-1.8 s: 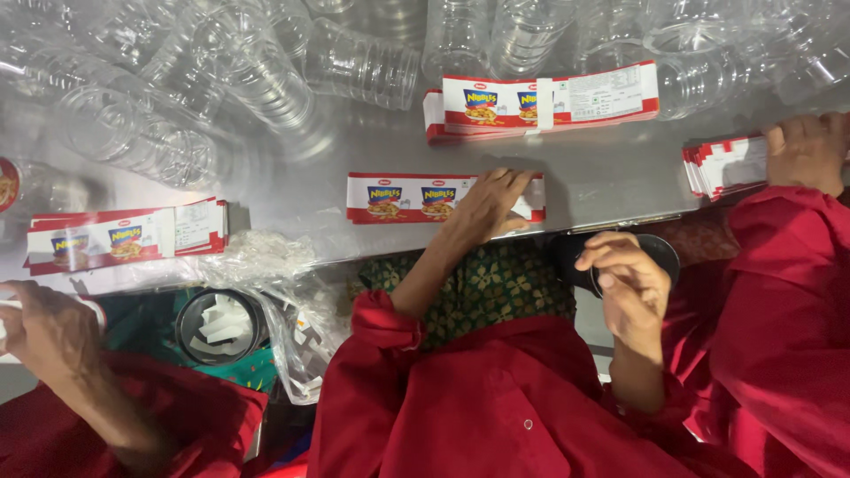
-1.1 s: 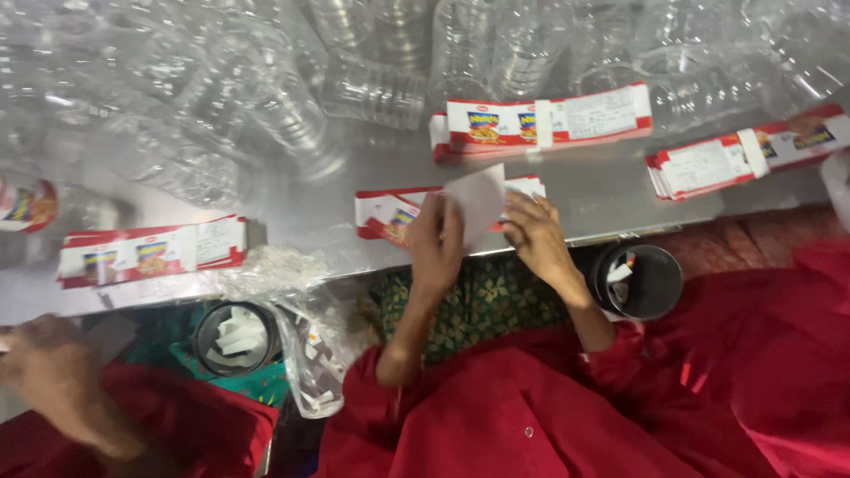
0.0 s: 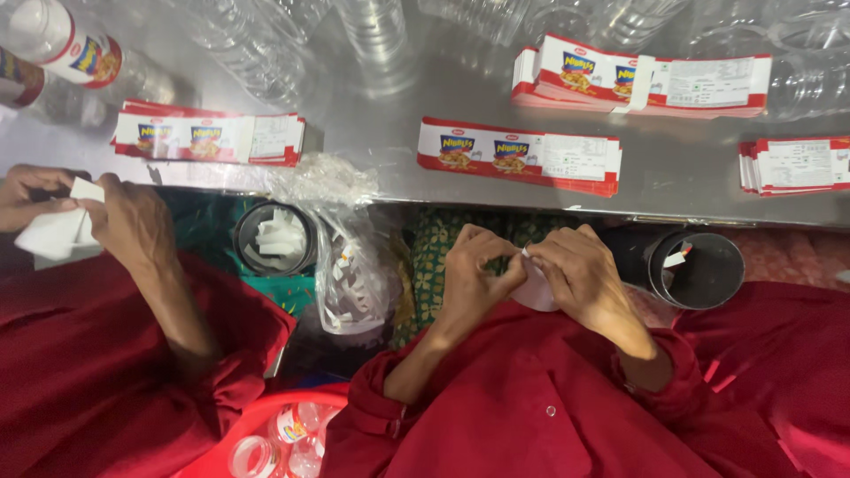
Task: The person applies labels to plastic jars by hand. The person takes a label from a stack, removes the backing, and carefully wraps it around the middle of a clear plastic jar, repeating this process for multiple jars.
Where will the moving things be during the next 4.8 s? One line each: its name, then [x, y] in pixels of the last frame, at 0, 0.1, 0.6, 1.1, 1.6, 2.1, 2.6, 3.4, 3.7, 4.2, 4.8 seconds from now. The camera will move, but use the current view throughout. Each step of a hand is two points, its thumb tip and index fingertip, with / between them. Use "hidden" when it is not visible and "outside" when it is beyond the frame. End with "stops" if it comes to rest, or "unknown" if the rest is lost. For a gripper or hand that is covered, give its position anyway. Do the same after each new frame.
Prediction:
red and white Nibbles label: [531, 281] [530, 282] [518, 280] [509, 278] [521, 293] [593, 261] [590, 252] [617, 232] [566, 258] [548, 261] [535, 278]
red and white Nibbles label: hidden hidden hidden hidden hidden [447, 187] [421, 94] stops
left hand: [517, 259]/[515, 252] [512, 259]/[510, 254] [508, 258]/[504, 249] [479, 245]/[484, 248] [376, 267]/[372, 259] [400, 160]/[409, 176] [582, 204]/[580, 217] [528, 127]/[525, 114] [550, 231]/[546, 236] [538, 250]/[532, 236] [518, 259]/[516, 256]
right hand: [540, 260]/[532, 252] [534, 259]/[528, 253] [523, 257]/[516, 253] [521, 262]/[519, 260] [515, 271]/[511, 258] [667, 255]/[664, 256] [604, 228]/[620, 204] [641, 202]/[646, 208] [584, 251]/[584, 234] [559, 258]/[555, 252] [546, 260]/[542, 250]

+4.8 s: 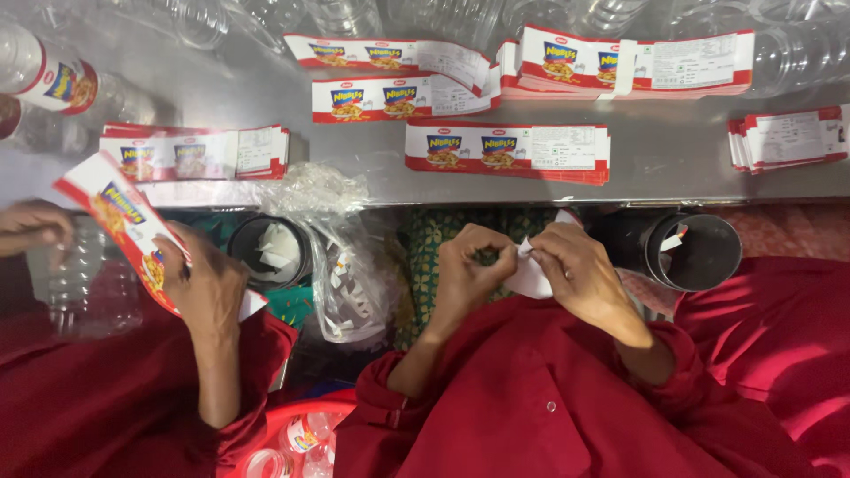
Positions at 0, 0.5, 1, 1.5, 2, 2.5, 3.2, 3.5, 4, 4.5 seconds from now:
red and white Nibbles label: [530, 271] [527, 251] [498, 252] [542, 237] [526, 240] [506, 267] [583, 225] [734, 170] [722, 208] [659, 217]
left hand: [511, 253]/[509, 250] [340, 275]/[338, 269] [430, 274]/[391, 244] [528, 231]/[513, 200] [516, 248]/[514, 235] [457, 243]/[470, 243] [565, 222]/[558, 216] [496, 144]/[500, 135] [475, 205]/[474, 199] [446, 105]/[457, 86]
right hand: [539, 252]/[535, 242] [543, 242]/[537, 241] [578, 236]/[577, 183] [563, 249]/[568, 211] [539, 246]/[530, 235] [513, 249]/[506, 246] [659, 196]/[606, 170] [732, 208]/[769, 195] [763, 243]/[759, 236] [698, 237]/[703, 225]

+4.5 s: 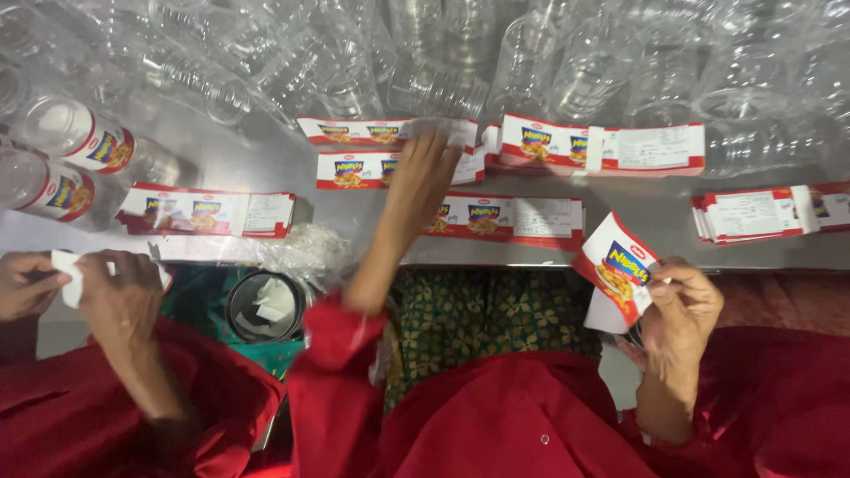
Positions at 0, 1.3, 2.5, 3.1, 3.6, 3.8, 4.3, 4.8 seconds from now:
red and white Nibbles label: [620, 271] [509, 323] [517, 242] [506, 243] [325, 408] hidden hidden hidden
red and white Nibbles label: [393, 169] [393, 169] [393, 169] [393, 169] [393, 169] [407, 159] [514, 272] [525, 265]
clear plastic jar: [436, 93] [490, 290] [526, 228] [485, 244] [319, 403] hidden hidden hidden
left hand: [437, 176]/[447, 161] [484, 321]/[474, 261] [465, 263]/[480, 265] [473, 266]/[473, 269] [345, 377]/[336, 367] [326, 378]/[307, 363] [506, 247]/[489, 220] [531, 274]/[523, 254]
right hand: [655, 288]/[658, 278] [515, 322]/[505, 306] [552, 267]/[545, 249] [500, 255]/[516, 250] [483, 161]/[465, 149] [471, 157]/[468, 152] [539, 261]/[546, 229] [543, 273]/[538, 264]

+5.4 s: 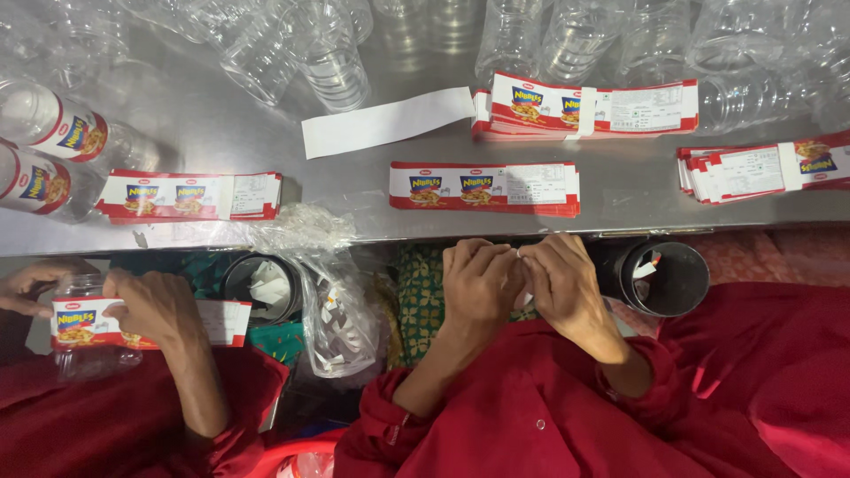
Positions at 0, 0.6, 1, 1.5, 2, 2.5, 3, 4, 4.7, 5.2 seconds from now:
red and white Nibbles label: [522, 276] [526, 268] [485, 268] [513, 280] [501, 273] [493, 294] [480, 324] [698, 238] [701, 233] [588, 284]
clear plastic jar: [510, 37] [510, 37] [510, 37] [510, 37] [510, 37] [510, 37] [510, 37] [510, 37] [480, 102] [493, 279]
left hand: [517, 264]/[513, 251] [433, 228]/[446, 245] [403, 286]/[401, 274] [502, 243]/[497, 246] [483, 251]/[468, 247] [500, 276]/[489, 264] [323, 304]/[324, 296] outside [419, 155]/[397, 149] [475, 269]/[466, 247]
right hand: [531, 259]/[527, 253] [558, 251]/[550, 250] [583, 261]/[590, 230] [541, 258]/[547, 221] [526, 259]/[521, 252] [515, 267]/[505, 261] [516, 277]/[509, 279] [704, 244]/[704, 235] [735, 260]/[726, 254] [604, 294]/[605, 281]

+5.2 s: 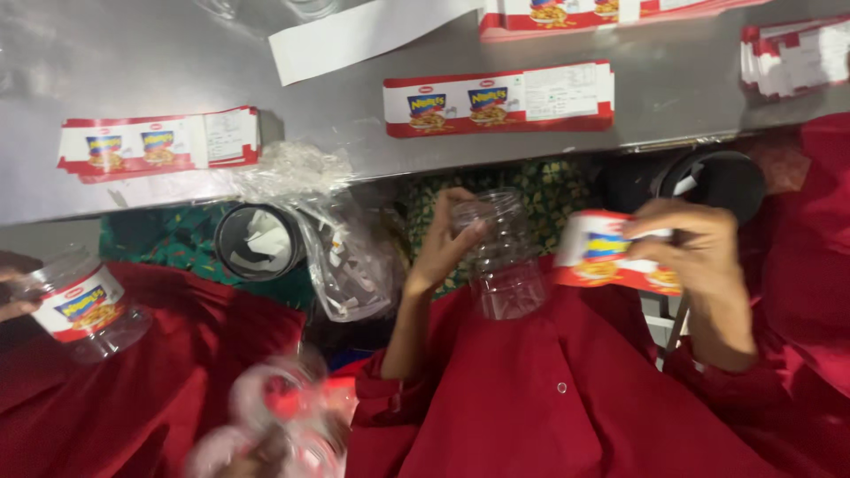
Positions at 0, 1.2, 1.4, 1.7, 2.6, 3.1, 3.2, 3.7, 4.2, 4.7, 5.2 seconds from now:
red and white Nibbles label: [618, 252] [557, 259] [537, 260] [550, 160] [447, 229] hidden hidden hidden hidden hidden hidden
red and white Nibbles label: [372, 29] [372, 29] [372, 29] [372, 29] [372, 29] [480, 42] [500, 134] [531, 208] [540, 227] [518, 267] [475, 252]
clear plastic jar: [502, 255] [546, 249] [552, 260] [588, 145] [419, 275] hidden hidden hidden hidden hidden hidden
left hand: [484, 227]/[473, 199] [522, 261]/[519, 186] [516, 267]/[507, 211] [481, 198]/[497, 194] [421, 264]/[418, 265] [82, 240]/[106, 192] [242, 247]/[214, 220] [520, 204]/[499, 174] [546, 243]/[540, 226] [440, 235]/[451, 233] [441, 266]/[428, 247]
right hand: [634, 247]/[636, 232] [568, 254]/[574, 237] [571, 236]/[574, 221] [578, 191]/[576, 178] [475, 94]/[484, 68] [522, 55]/[500, 53] [560, 111]/[533, 118] [567, 210]/[568, 190] [565, 232]/[555, 218] [544, 260]/[537, 256] [497, 244]/[490, 239]

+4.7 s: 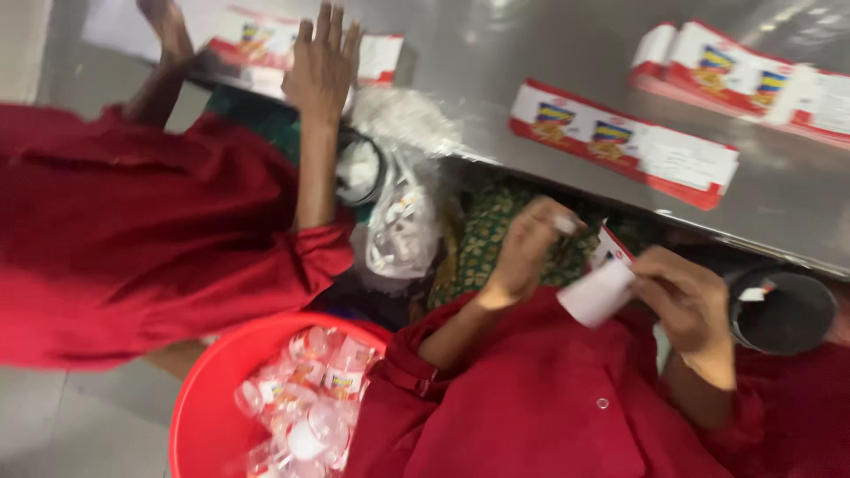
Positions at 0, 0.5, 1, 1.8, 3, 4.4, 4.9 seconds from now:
red and white Nibbles label: [598, 285] [555, 261] [578, 242] [579, 238] [604, 264] [598, 263] [590, 266]
left hand: [547, 222]/[556, 225] [527, 253]/[522, 232] [578, 256]/[581, 244] [575, 253]/[576, 241] [577, 250]/[555, 196] [600, 242]/[605, 230] [593, 243]/[597, 231]
right hand: [636, 283]/[631, 276] [589, 256]/[584, 249] [594, 262]/[596, 250] [593, 253]/[590, 246] [661, 290]/[675, 232] [620, 245]/[615, 239] [599, 248]/[604, 241]

